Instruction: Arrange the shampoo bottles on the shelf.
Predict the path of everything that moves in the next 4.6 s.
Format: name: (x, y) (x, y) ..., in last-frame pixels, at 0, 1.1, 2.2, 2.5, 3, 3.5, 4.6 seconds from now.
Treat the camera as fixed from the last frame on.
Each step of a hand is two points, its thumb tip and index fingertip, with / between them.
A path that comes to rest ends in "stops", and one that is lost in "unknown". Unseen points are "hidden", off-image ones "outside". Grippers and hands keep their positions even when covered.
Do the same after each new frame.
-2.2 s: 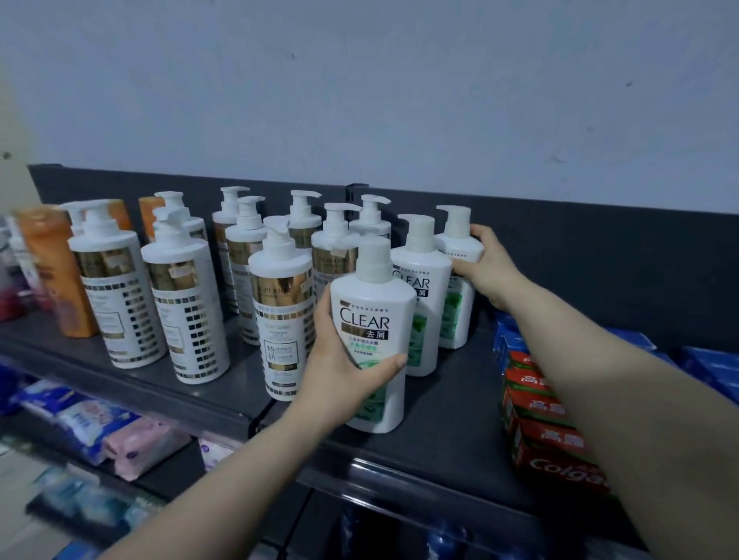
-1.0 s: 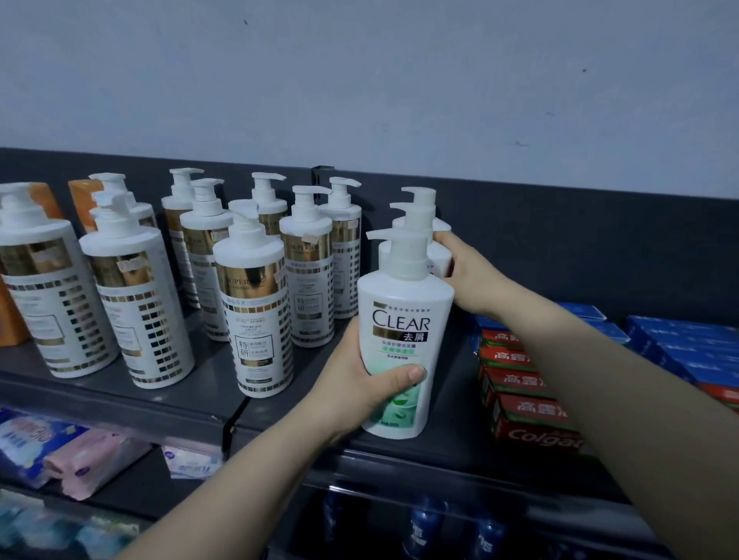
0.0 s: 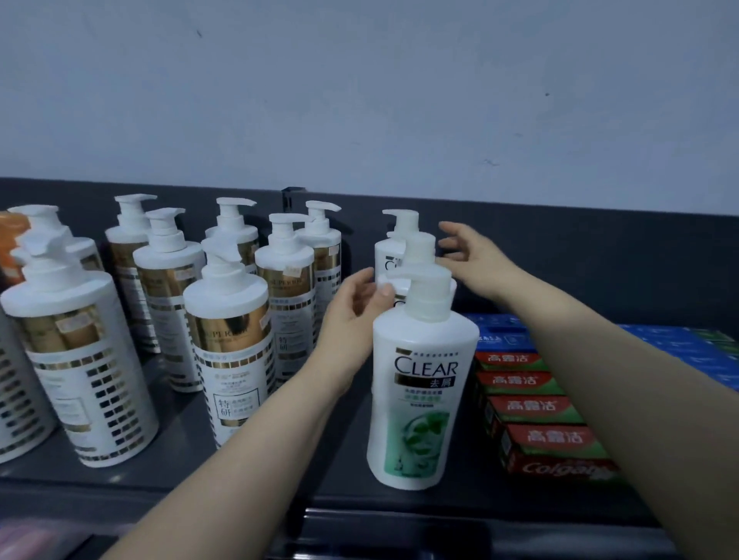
white and green CLEAR pump bottle: (404, 283) (396, 303) (389, 335) stops
white and green CLEAR pump bottle: (394, 254) (393, 254) (376, 293) stops
white and gold pump bottle: (234, 352) (234, 352) (234, 352) (240, 359) (256, 362) (277, 365) (275, 372)
white and gold pump bottle: (289, 300) (289, 300) (289, 300) (289, 300) (279, 272) (282, 272) (291, 278)
white and gold pump bottle: (322, 268) (322, 268) (322, 268) (322, 268) (322, 268) hidden (297, 247)
left hand: (392, 285)/(380, 273) (415, 320)/(399, 275) (242, 379)/(183, 312) (254, 395)/(231, 325) (264, 418)/(257, 345) (285, 425)/(276, 348) (293, 325)/(297, 307)
right hand: (428, 260)/(439, 225) (406, 270)/(398, 239) (390, 290)/(419, 173) (259, 219)/(253, 161) (281, 228)/(280, 211) (288, 230)/(284, 219) (311, 215)/(306, 213)

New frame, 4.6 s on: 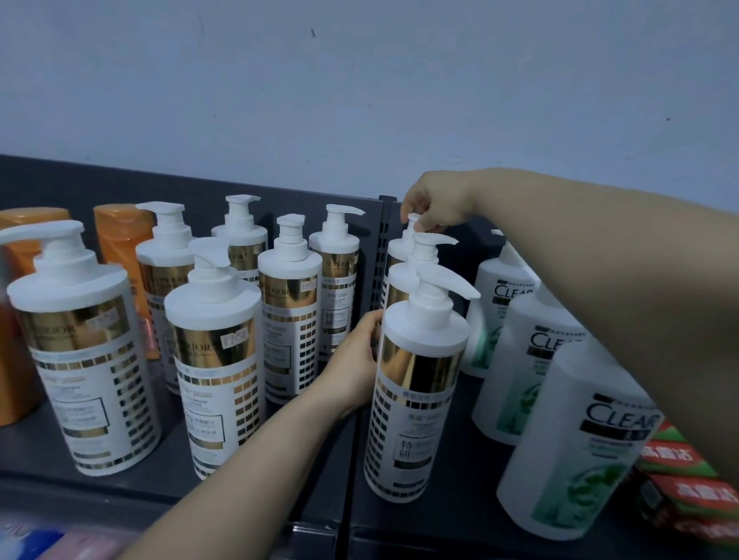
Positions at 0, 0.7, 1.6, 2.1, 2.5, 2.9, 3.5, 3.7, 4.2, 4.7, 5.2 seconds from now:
white and gold pump bottle: (410, 294) (393, 335) stops
white and gold pump bottle: (401, 260) (383, 287) stops
white and gold pump bottle: (219, 369) (219, 369) (231, 373) (279, 372) (287, 377) (288, 380) (292, 384) (292, 384) (292, 384) (287, 383) (257, 390)
white and gold pump bottle: (290, 318) (290, 318) (294, 319) (299, 280) (304, 279) (299, 274) (297, 272) (297, 272) (297, 272) (295, 277) (290, 277)
white and gold pump bottle: (335, 286) (335, 286) (335, 286) (335, 286) (335, 286) (335, 286) (317, 243) (314, 244) (303, 249) (279, 248) (279, 248)
left hand: (423, 347)/(403, 323) (280, 366)/(266, 300) (244, 419)/(224, 347) (281, 441)/(277, 366) (284, 454)/(282, 378) (277, 457)/(278, 379) (249, 335)/(254, 305) (251, 344)/(251, 315) (254, 349)/(256, 320) (282, 446)/(283, 365) (238, 442)/(233, 336)
right hand: (418, 227)/(409, 224) (324, 195)/(306, 169) (291, 231)/(278, 231) (304, 232)/(281, 218) (305, 235)/(290, 209) (300, 235)/(294, 209) (331, 217)/(338, 210) (326, 215)/(331, 206) (312, 205)/(326, 198) (299, 232)/(309, 236) (274, 225)/(308, 217)

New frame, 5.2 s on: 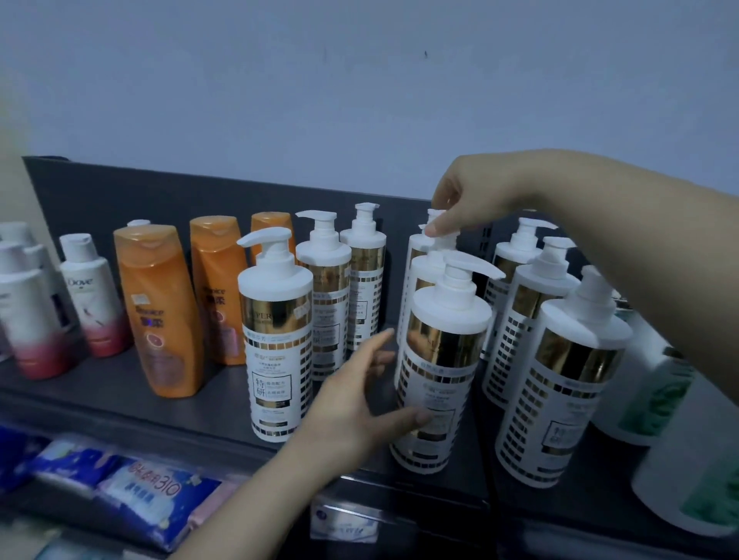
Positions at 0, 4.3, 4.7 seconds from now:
white and gold pump bottle: (432, 277) (326, 362) (326, 362)
orange Rejoice shampoo bottle: (161, 312) (174, 319) (173, 331)
orange Rejoice shampoo bottle: (219, 291) (211, 237) (244, 248)
orange Rejoice shampoo bottle: (274, 233) (274, 233) (274, 261)
left hand: (435, 415)/(405, 327) (162, 358)/(186, 320) (186, 300)/(199, 270)
right hand: (426, 231)/(446, 223) (204, 220)/(201, 189) (270, 235)/(265, 224)

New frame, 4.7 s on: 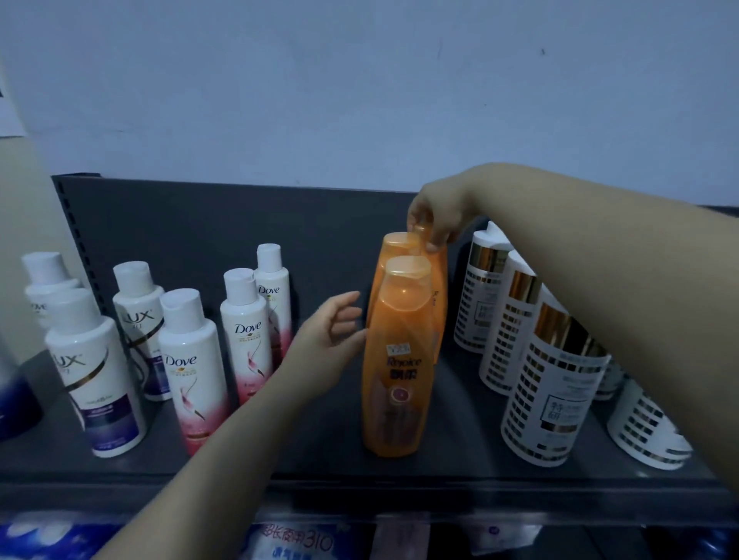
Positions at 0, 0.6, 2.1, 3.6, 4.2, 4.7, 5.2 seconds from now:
orange Rejoice shampoo bottle: (394, 266) (391, 283) (366, 337) stops
orange Rejoice shampoo bottle: (434, 277) (385, 250) hidden (339, 309) stops
white and pink Dove bottle: (195, 372) (195, 372) (195, 372) (195, 372) (195, 372) (215, 384) (255, 384)
white and pink Dove bottle: (248, 337) (248, 337) (248, 337) (232, 319) (243, 310) (156, 317) (156, 317)
white and pink Dove bottle: (274, 303) (274, 303) (274, 303) (237, 277) (228, 285) stops
left hand: (370, 332)/(362, 296) (384, 338)/(386, 312) (269, 380)/(250, 336) (249, 373)/(247, 327) (271, 361)/(274, 335) (231, 409)/(241, 371) (221, 371)/(243, 349)
right hand: (431, 249)/(415, 238) (401, 235)/(380, 230) (331, 215)/(307, 170) (265, 259)/(256, 256) (246, 212)/(240, 186) (209, 315)/(208, 292) (236, 223)/(241, 203)

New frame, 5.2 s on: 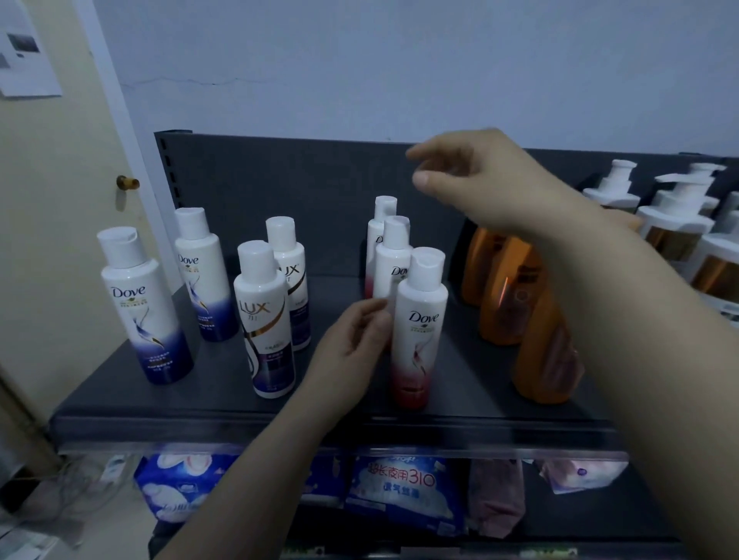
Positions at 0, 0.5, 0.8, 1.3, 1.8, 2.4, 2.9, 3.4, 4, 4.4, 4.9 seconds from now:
white and pink Dove bottle: (391, 268) (391, 270) (401, 266) (401, 267) (394, 292) stops
white and pink Dove bottle: (379, 240) (379, 239) (396, 233) (391, 237) (393, 251) stops
white and purple LUX bottle: (266, 321) (266, 321) (266, 321) (266, 321) (266, 321) (306, 312) (316, 316) (316, 323) stops
white and purple LUX bottle: (289, 281) (289, 281) (289, 281) (289, 281) (291, 283) (322, 255) (316, 266) (318, 275) stops
white and blue Dove bottle: (146, 306) (146, 306) (146, 306) (146, 306) (146, 306) (146, 306) (146, 306) (146, 306) (185, 301) (213, 302) (219, 303)
white and blue Dove bottle: (206, 275) (206, 275) (206, 275) (206, 275) (206, 275) (206, 275) (206, 275) (206, 275) (224, 270) (228, 245) (234, 238)
left hand: (393, 319)/(395, 301) (406, 308)/(390, 278) (413, 309)/(403, 279) (399, 305)/(389, 269) (274, 337)/(239, 279) (318, 345)/(307, 308) (331, 350)/(318, 309) (159, 329)/(128, 286) (190, 341)/(175, 305) (218, 344)/(193, 312) (219, 347)/(198, 311)
right hand: (413, 174)/(405, 154) (379, 216)/(376, 210) (397, 214)/(392, 209) (382, 196)/(380, 171) (268, 232)/(258, 215) (317, 224)/(312, 225) (315, 226)/(310, 225) (252, 199)/(238, 162) (208, 219)/(202, 218) (211, 217)/(205, 216) (213, 221)/(203, 211)

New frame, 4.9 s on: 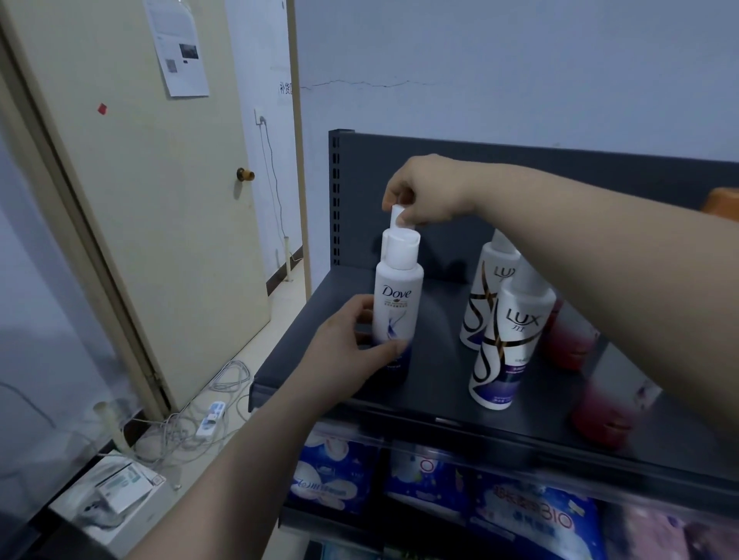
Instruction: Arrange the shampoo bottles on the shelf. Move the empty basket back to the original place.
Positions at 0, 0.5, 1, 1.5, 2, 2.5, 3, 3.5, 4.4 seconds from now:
white and blue Dove bottle: (396, 300) (395, 302) (387, 300) (379, 300) (379, 300) (379, 300) hidden hidden hidden
white and blue Dove bottle: (400, 237) (396, 252) (396, 252) (396, 252) (396, 252) (396, 252) hidden hidden hidden
left hand: (406, 345)/(393, 307) (416, 342)/(387, 285) (409, 348)/(391, 310) (432, 371)/(389, 310) outside/(688, 460) outside unknown
right hand: (399, 220)/(386, 209) (535, 218)/(608, 129) (482, 379)/(537, 319) (551, 437)/(594, 374) outside unknown

